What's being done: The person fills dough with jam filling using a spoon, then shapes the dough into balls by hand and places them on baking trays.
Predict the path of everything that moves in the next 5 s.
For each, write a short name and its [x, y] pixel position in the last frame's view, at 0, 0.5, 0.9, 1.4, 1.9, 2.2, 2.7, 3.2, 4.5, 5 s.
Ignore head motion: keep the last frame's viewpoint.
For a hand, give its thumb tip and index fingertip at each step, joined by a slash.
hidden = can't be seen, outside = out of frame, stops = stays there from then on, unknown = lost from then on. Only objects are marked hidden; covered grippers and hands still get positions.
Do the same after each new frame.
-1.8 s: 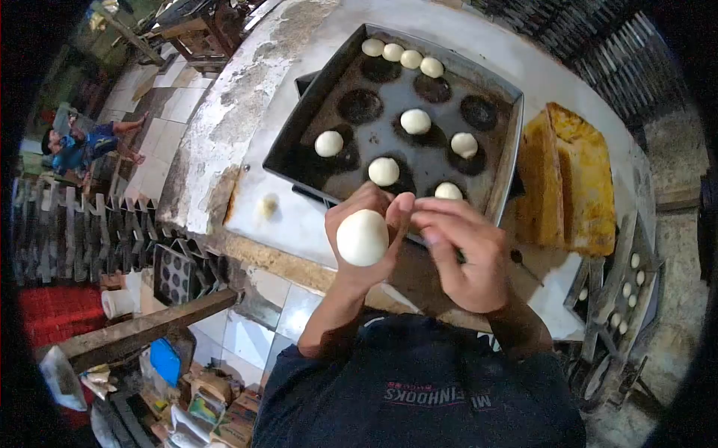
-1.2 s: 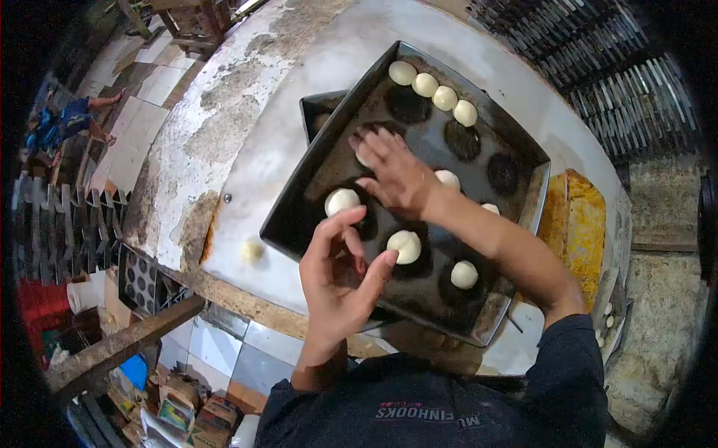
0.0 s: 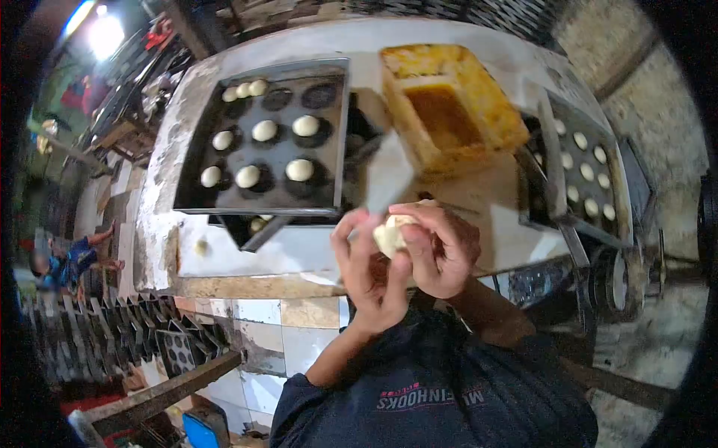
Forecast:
dough ball: [393, 235] [459, 275] [402, 216] [399, 171] [395, 170] [412, 158] [402, 198] [484, 232] [191, 231] [242, 144]
metal spoon: [446, 204] [446, 204] [445, 202] [466, 112] [469, 145] [466, 137] [439, 199] [443, 203] stops
left hand: [402, 257]/[361, 207] [460, 273]/[465, 266] [408, 215]/[412, 203] [396, 167]/[399, 160] [389, 165]/[393, 161] [406, 150]/[412, 147] [390, 194]/[393, 188] [496, 258]/[457, 222] [209, 203]/[204, 185] [269, 169]/[267, 154]
right hand: [403, 233]/[397, 210] [481, 242]/[467, 235] [460, 211]/[454, 198] [481, 120]/[479, 122] [481, 140]/[482, 143] [476, 145]/[469, 145] [458, 209]/[452, 195] [504, 247]/[509, 231] [207, 223]/[202, 207] [237, 131]/[239, 129]

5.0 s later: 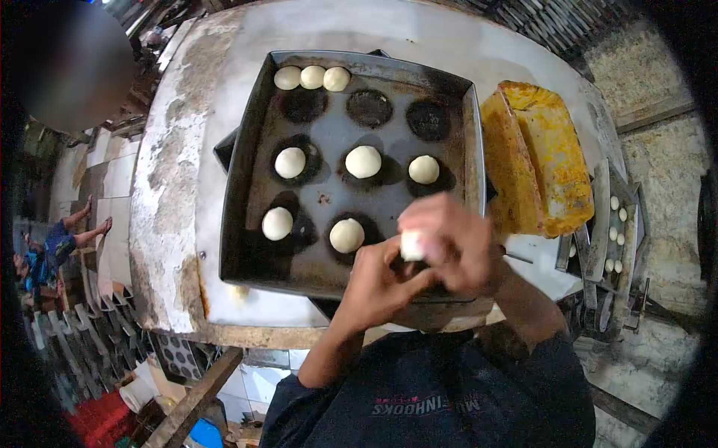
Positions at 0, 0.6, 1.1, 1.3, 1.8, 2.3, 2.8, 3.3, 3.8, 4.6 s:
dough ball: [413, 244] [425, 112] stops
dough ball: [337, 78] [337, 78] [394, 156] [460, 303] [549, 323] [528, 309] [517, 257] [511, 245] [550, 252] [562, 307]
metal spoon: [516, 256] [516, 256] [516, 256] [516, 256] [516, 256] [505, 255] [553, 183] [533, 210] [553, 245] [513, 252]
left hand: [432, 271]/[418, 240] [370, 245]/[355, 231] [378, 250]/[355, 228] [468, 322]/[462, 286] [564, 332]/[561, 321] [536, 314]/[535, 298] [522, 260]/[515, 241] [512, 250]/[503, 235] [549, 250]/[546, 236] [564, 316]/[558, 299]
right hand: [423, 235]/[411, 219] [348, 91]/[348, 64] [404, 164]/[379, 150] [482, 338]/[491, 315] [576, 315]/[563, 305] [516, 257]/[517, 252] [564, 190]/[557, 183] [548, 205]/[552, 206] [571, 254]/[566, 242] [570, 322]/[574, 306]

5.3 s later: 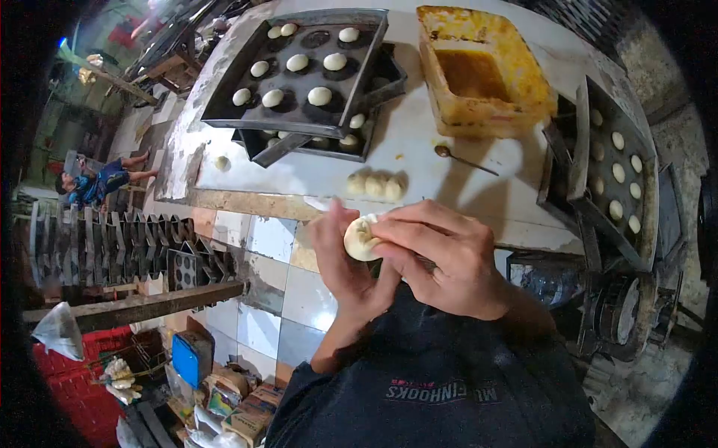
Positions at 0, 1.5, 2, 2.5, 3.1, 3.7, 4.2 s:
dough ball: [362, 239] [251, 93] [308, 37] stops
dough ball: [288, 29] [288, 29] [288, 29] [286, 30] [295, 101] [455, 215] [397, 143]
left hand: [394, 249]/[367, 210] [274, 77]/[267, 82] [240, 78]/[234, 69] [243, 83]/[238, 79] [280, 101]/[278, 83] [461, 215]/[467, 214] [394, 129]/[403, 129]
right hand: [381, 259]/[382, 224] [233, 70]/[230, 57] [295, 41]/[295, 29] [279, 33]/[280, 24] [281, 83]/[276, 65] [480, 181]/[464, 175] [484, 150]/[478, 138]

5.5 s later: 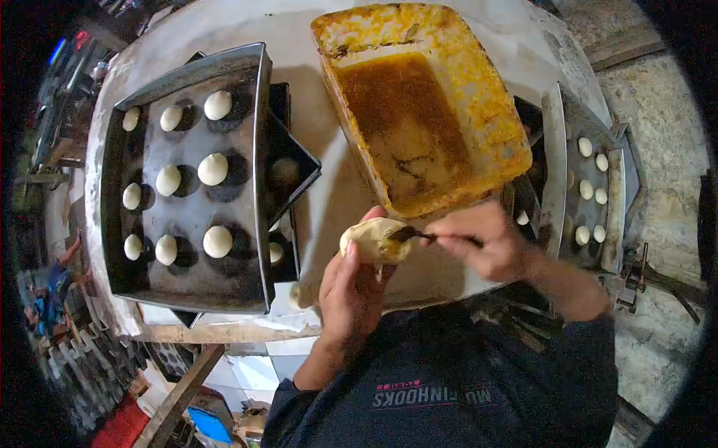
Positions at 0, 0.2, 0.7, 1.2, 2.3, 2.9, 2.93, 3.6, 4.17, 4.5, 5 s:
dough ball: [377, 241] [367, 248] [356, 274] [419, 354] [159, 385] [156, 273] [154, 271] [135, 140] stops
dough ball: [130, 119] [130, 119] [130, 119] [130, 119] [130, 119] [130, 119] [130, 119] [130, 119] [95, 287] [237, 382] [288, 366]
metal spoon: [426, 235] [398, 245] [391, 239] [405, 240] [405, 240] [405, 240] [405, 240] [405, 240] [405, 240] [405, 240] [421, 255]
left hand: [347, 241]/[375, 215] [342, 256]/[365, 233] [342, 299]/[350, 270] [453, 395]/[413, 377] [152, 437]/[111, 394] [161, 276]/[153, 262] [156, 283]/[149, 264] [126, 267]/[113, 272] [103, 325]/[108, 289] [241, 395]/[238, 369] [293, 369]/[290, 355]
right hand: [442, 243]/[427, 231] [422, 266]/[408, 247] [409, 272]/[403, 252] [457, 401]/[461, 395] [156, 421]/[138, 419] [106, 311]/[96, 296] [107, 304]/[99, 290] [111, 137]/[110, 122] [89, 314]/[66, 291] [347, 306]/[340, 297] [420, 258]/[423, 237]

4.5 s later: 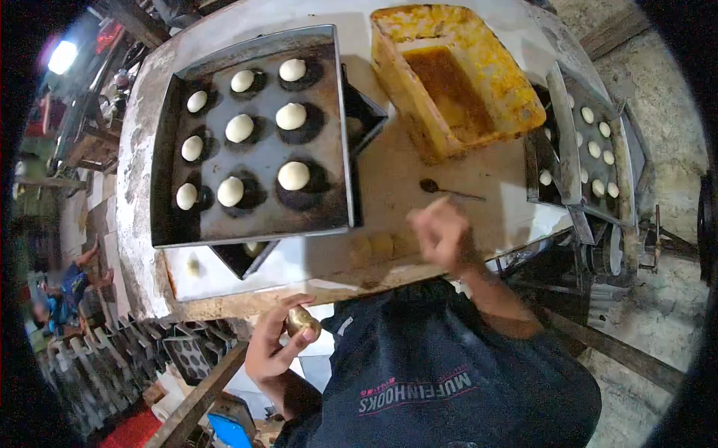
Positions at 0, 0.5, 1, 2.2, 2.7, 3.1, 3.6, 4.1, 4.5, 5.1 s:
dough ball: [302, 323] [348, 318] [338, 322] [222, 272] [222, 272] [222, 272] [222, 272] [222, 272] [222, 272] hidden
metal spoon: [450, 192] [465, 196] stops
square metal baking tray: [249, 140] [249, 140] [249, 140] [249, 140] [249, 140] [249, 140] [249, 140] [249, 140] [244, 139] [402, 95]
left hand: [310, 331]/[309, 300] [357, 316]/[353, 303] [344, 320]/[340, 310] [227, 280]/[205, 267] [184, 270]/[165, 271] [229, 285]/[206, 288] [223, 306]/[207, 308] [190, 316]/[176, 315] [148, 245]/[148, 228] [185, 262]/[183, 230]
right hand: [422, 224]/[416, 215] [469, 203]/[468, 185] [444, 187]/[439, 173] [273, 172]/[270, 170] [437, 220]/[449, 194] [424, 210]/[436, 185] [413, 219]/[368, 186] [283, 165]/[269, 154] [344, 204]/[368, 161] [558, 277]/[569, 197]

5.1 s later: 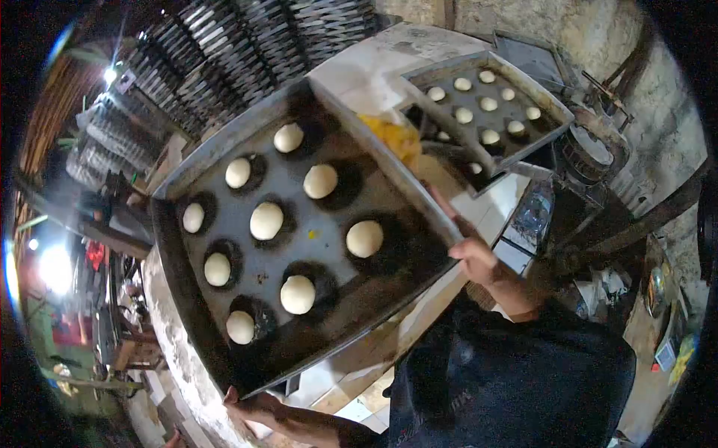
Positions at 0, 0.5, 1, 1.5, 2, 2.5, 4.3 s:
square metal baking tray: [286, 230] [509, 98] [496, 96] [499, 95] [499, 95] hidden hidden
left hand: [229, 390]/[222, 373] [434, 125]/[426, 114] [439, 114]/[423, 117] [503, 199]/[498, 208] outside outside outside
right hand: [458, 259]/[429, 191] [596, 152]/[588, 137] [583, 120]/[584, 104] [556, 97]/[545, 83] outside [468, 434]/[467, 428] unknown

